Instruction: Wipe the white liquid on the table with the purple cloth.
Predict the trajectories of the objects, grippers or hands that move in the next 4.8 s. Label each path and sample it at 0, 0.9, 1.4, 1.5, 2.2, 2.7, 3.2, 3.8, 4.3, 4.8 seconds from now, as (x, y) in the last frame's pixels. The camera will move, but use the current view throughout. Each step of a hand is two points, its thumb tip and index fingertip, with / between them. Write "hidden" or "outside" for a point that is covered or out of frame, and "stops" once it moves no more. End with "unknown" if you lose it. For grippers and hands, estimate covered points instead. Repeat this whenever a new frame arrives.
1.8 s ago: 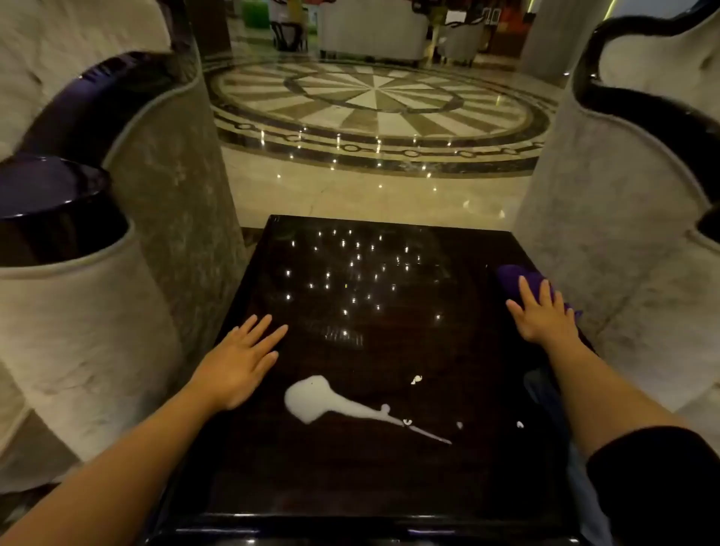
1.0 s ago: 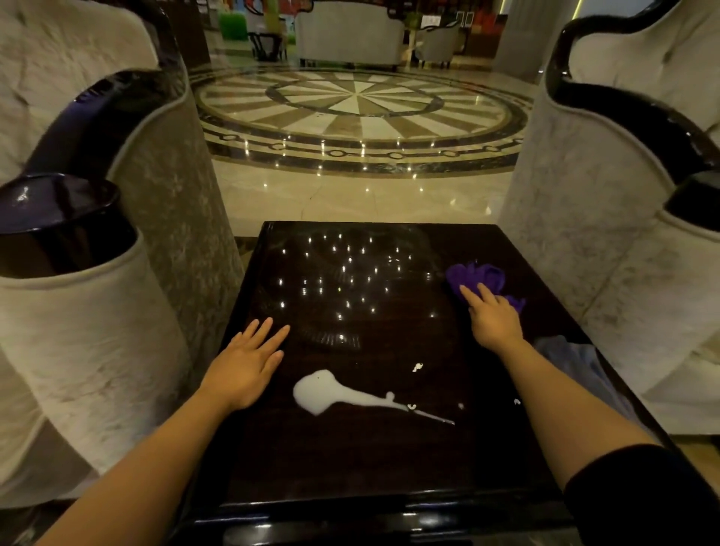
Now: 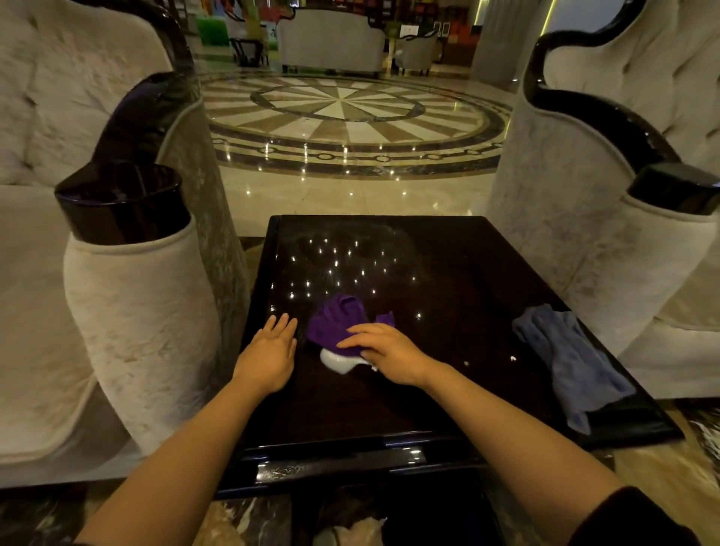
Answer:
purple cloth: (341, 321) (328, 357) (342, 438) (344, 455) (473, 346) (500, 335) (481, 337) (409, 357) (330, 419) (344, 481)
left hand: (292, 336)/(291, 313) (291, 344)/(289, 320) (290, 351)/(289, 325) (292, 359)/(291, 332) (304, 353)/(302, 323) (303, 363)/(303, 333) (302, 365)/(304, 337) (301, 367)/(304, 338) (301, 370)/(304, 340) (302, 376)/(303, 345)
right hand: (363, 350)/(340, 341) (335, 361)/(329, 340) (349, 434)/(336, 411) (351, 448)/(341, 426) (481, 330)/(474, 328) (509, 330)/(510, 322) (488, 336)/(489, 325) (408, 353)/(412, 340) (329, 420)/(325, 392) (350, 474)/(344, 445)

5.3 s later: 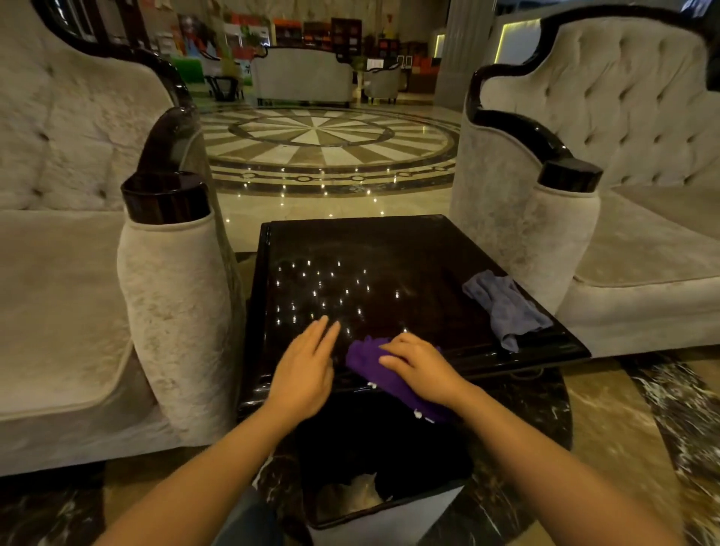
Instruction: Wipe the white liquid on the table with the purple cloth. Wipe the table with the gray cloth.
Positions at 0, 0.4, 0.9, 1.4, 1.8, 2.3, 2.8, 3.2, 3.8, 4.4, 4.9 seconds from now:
purple cloth: (380, 370) (394, 369) (393, 364) (417, 331) (448, 249) (449, 248) (454, 249) stops
gray cloth: (505, 307) (505, 307) (505, 307) (505, 307) (505, 307) (505, 307) (505, 307) (505, 307) (487, 296) (407, 279) (355, 286)
left hand: (329, 365)/(335, 325) (367, 455)/(378, 405) (394, 473)/(406, 421) (372, 404)/(376, 368) (317, 292)/(312, 274) (310, 289)/(308, 276) (313, 289)/(311, 275) (311, 290)/(308, 277) (302, 311)/(298, 293) stops
right hand: (379, 355)/(372, 350) (391, 349)/(385, 346) (392, 343)/(388, 342) (414, 306)/(412, 302) (448, 234)/(456, 236) (450, 235)/(457, 235) (459, 245)/(464, 236) (478, 283)/(482, 265) (466, 287)/(479, 272) (388, 274)/(395, 260) (331, 304)/(323, 286)

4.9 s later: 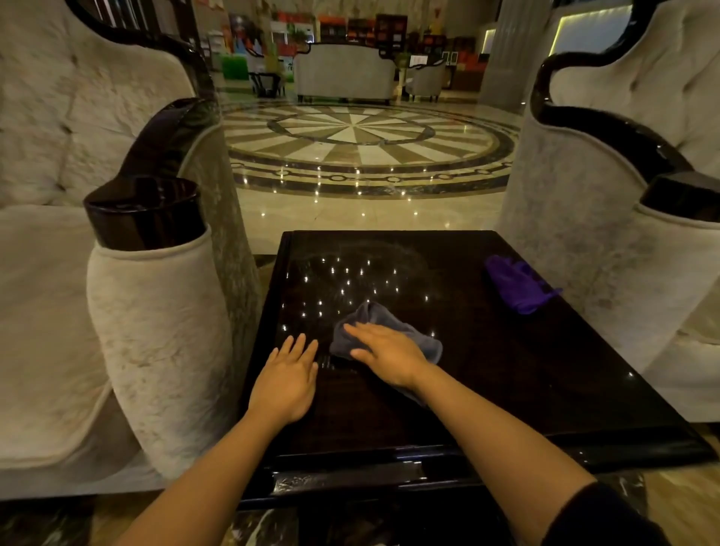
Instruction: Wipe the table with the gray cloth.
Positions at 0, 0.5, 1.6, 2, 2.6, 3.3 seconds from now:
gray cloth: (385, 343) (387, 443) (562, 383) (469, 414) (434, 440) (576, 370)
right hand: (352, 348)/(345, 322) (348, 446)/(335, 425) (519, 358)/(519, 331) (428, 400)/(415, 369) (403, 397)/(383, 371) (532, 346)/(547, 342)

